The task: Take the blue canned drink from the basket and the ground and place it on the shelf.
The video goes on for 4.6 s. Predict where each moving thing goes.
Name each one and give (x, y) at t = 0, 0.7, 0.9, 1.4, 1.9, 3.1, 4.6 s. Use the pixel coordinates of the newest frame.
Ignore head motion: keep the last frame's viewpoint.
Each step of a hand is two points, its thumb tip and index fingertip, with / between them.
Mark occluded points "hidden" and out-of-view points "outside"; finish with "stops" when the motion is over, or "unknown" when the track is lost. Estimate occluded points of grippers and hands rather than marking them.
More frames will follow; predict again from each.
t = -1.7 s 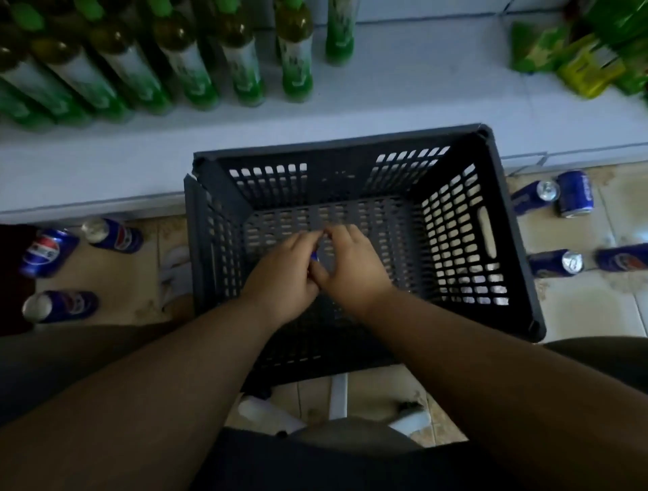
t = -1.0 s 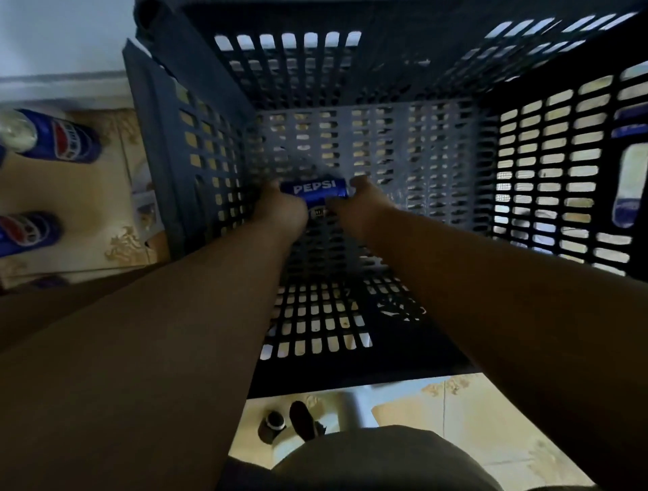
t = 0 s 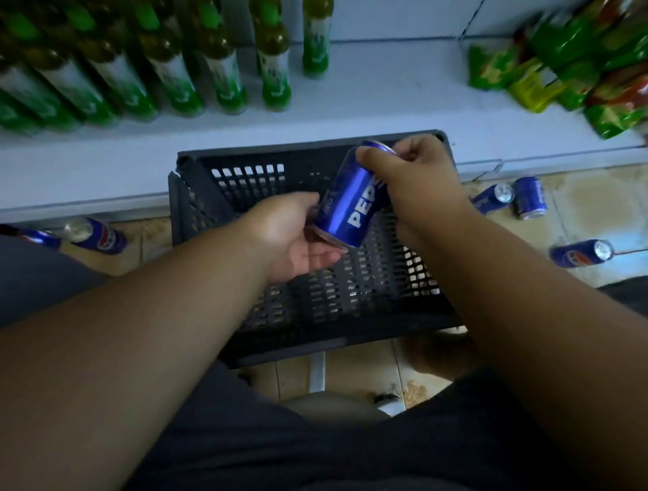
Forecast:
blue Pepsi can: (353, 195) (357, 190) (339, 202) (320, 170) hidden outside hidden
left hand: (319, 197)/(337, 217) (348, 192)/(355, 192) (299, 166)/(356, 190) (259, 81)/(344, 127) unknown
right hand: (358, 150)/(392, 153) (391, 143)/(357, 172) (372, 156)/(337, 179) (359, 126)/(323, 127) unknown

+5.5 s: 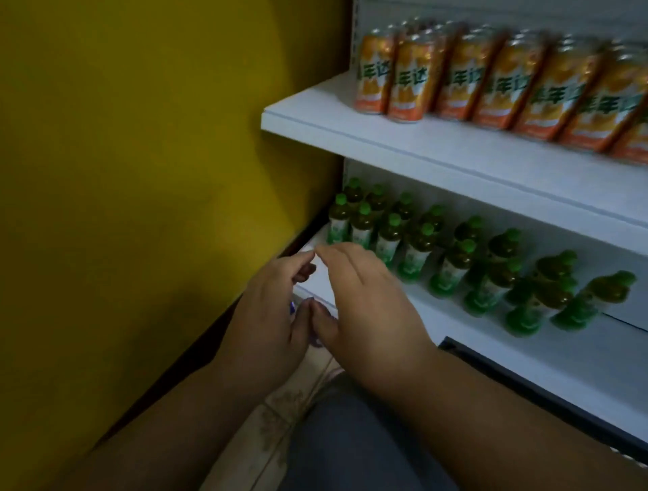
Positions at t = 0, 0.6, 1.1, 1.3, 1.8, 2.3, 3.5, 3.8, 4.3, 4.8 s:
blue Pepsi can: hidden (216, 373) (221, 385) (224, 385) (225, 390) (215, 351) outside outside outside outside
left hand: (313, 292)/(311, 253) (229, 366)/(217, 349) (235, 397)/(206, 377) (233, 400)/(211, 374) (234, 396)/(207, 381) (197, 354)/(197, 336) outside outside outside outside
right hand: (316, 306)/(317, 253) (221, 355)/(222, 323) (232, 376)/(231, 322) (224, 379)/(226, 326) (219, 379)/(217, 321) (233, 302)/(239, 319) outside outside outside outside

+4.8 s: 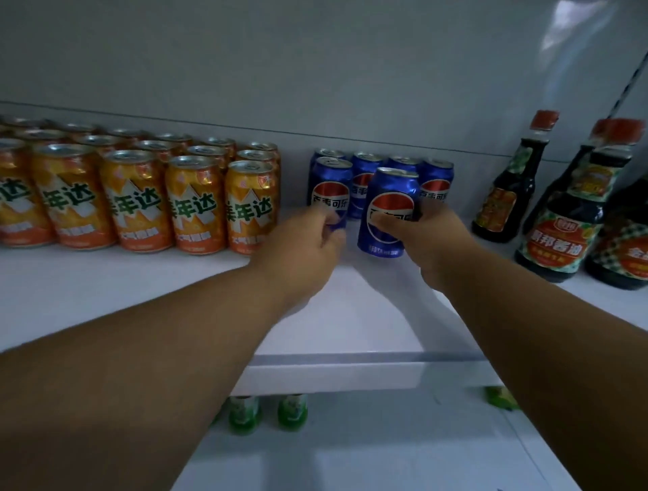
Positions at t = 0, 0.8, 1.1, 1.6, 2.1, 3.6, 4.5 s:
blue Pepsi can: (388, 213) (373, 199) (373, 199) (368, 197) stops
left hand: (341, 227)/(339, 219) (341, 233)/(332, 200) (339, 235)/(332, 205) (351, 236)/(351, 181) outside outside unknown
right hand: (370, 215)/(394, 201) (356, 203)/(377, 189) (357, 203)/(378, 191) (366, 242)/(393, 194) outside/(25, 408) outside unknown

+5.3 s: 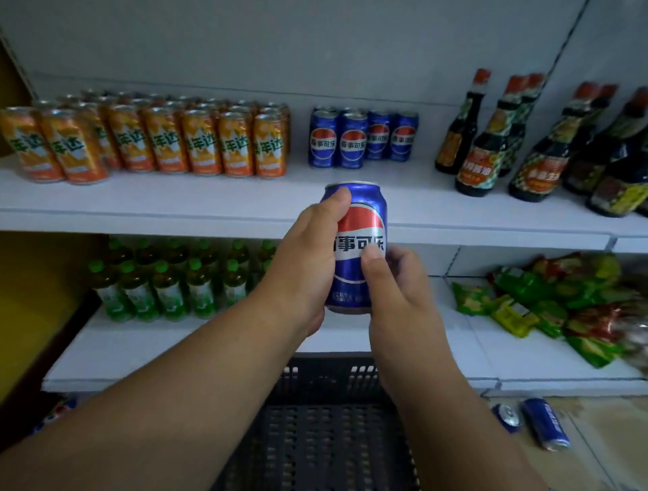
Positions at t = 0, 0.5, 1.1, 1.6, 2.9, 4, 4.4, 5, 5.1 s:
blue Pepsi can: (354, 248) (371, 167) (385, 153) (387, 149) (382, 137) stops
blue Pepsi can: (25, 481) (25, 481) (25, 481) (25, 481) (25, 481) (25, 481) (36, 475) outside outside
left hand: (351, 199)/(360, 213) (371, 129)/(370, 144) (371, 175)/(361, 161) (365, 177)/(357, 157) (350, 183)/(359, 149) (19, 487)/outside (57, 487)/(36, 460) outside outside
right hand: (370, 245)/(361, 245) (365, 159)/(373, 162) (377, 152)/(386, 150) (377, 150)/(393, 143) (354, 172)/(366, 141) outside outside outside outside

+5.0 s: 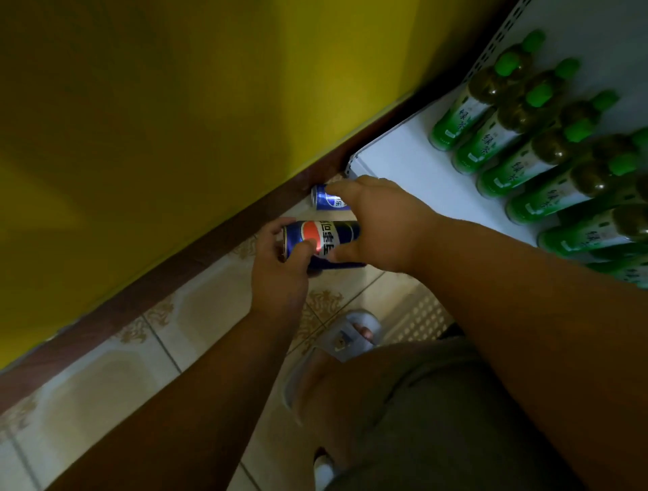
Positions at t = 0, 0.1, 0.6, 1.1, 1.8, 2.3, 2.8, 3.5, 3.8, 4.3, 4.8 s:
blue Pepsi can: (322, 244) (322, 244) outside hidden hidden hidden hidden outside outside hidden hidden
left hand: (311, 241)/(298, 218) (309, 239)/(305, 213) outside/(578, 184) unknown
right hand: (323, 254)/(326, 183) (308, 248)/(324, 187) outside unknown

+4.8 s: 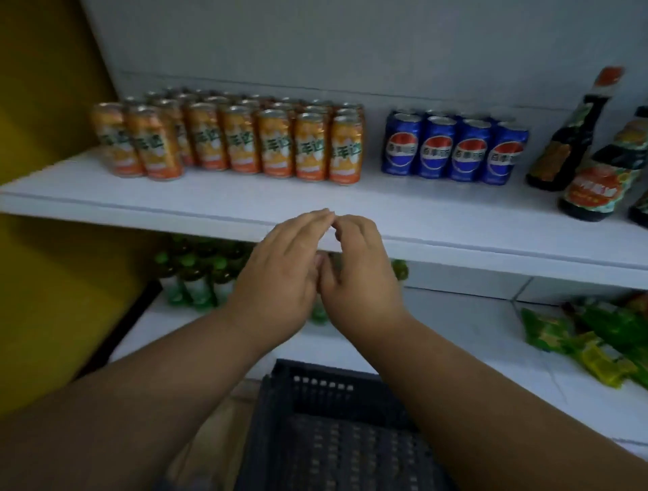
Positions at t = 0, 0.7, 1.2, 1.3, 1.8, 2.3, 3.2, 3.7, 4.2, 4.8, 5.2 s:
blue Pepsi can: (112, 403) (112, 403) (112, 403) (112, 403) (123, 410) (147, 427) (161, 333) (232, 365) (318, 358) (398, 280) (430, 183)
left hand: (313, 257)/(325, 216) (79, 433)/(74, 406) (119, 429)/(109, 400) (112, 431)/(112, 401) (109, 439)/(102, 413) (137, 450)/(122, 434) (131, 369)/(141, 332) (183, 378)/(237, 351) (274, 358)/(321, 344) (362, 282)/(422, 274) (408, 187)/(437, 176)
right hand: (325, 255)/(326, 217) (84, 416)/(101, 378) (119, 436)/(142, 402) (121, 436)/(145, 403) (107, 443)/(129, 407) (116, 442)/(137, 410) (112, 315)/(151, 299) (152, 366)/(215, 292) (242, 381)/(320, 288) (359, 318)/(418, 227) (403, 194)/(450, 146)

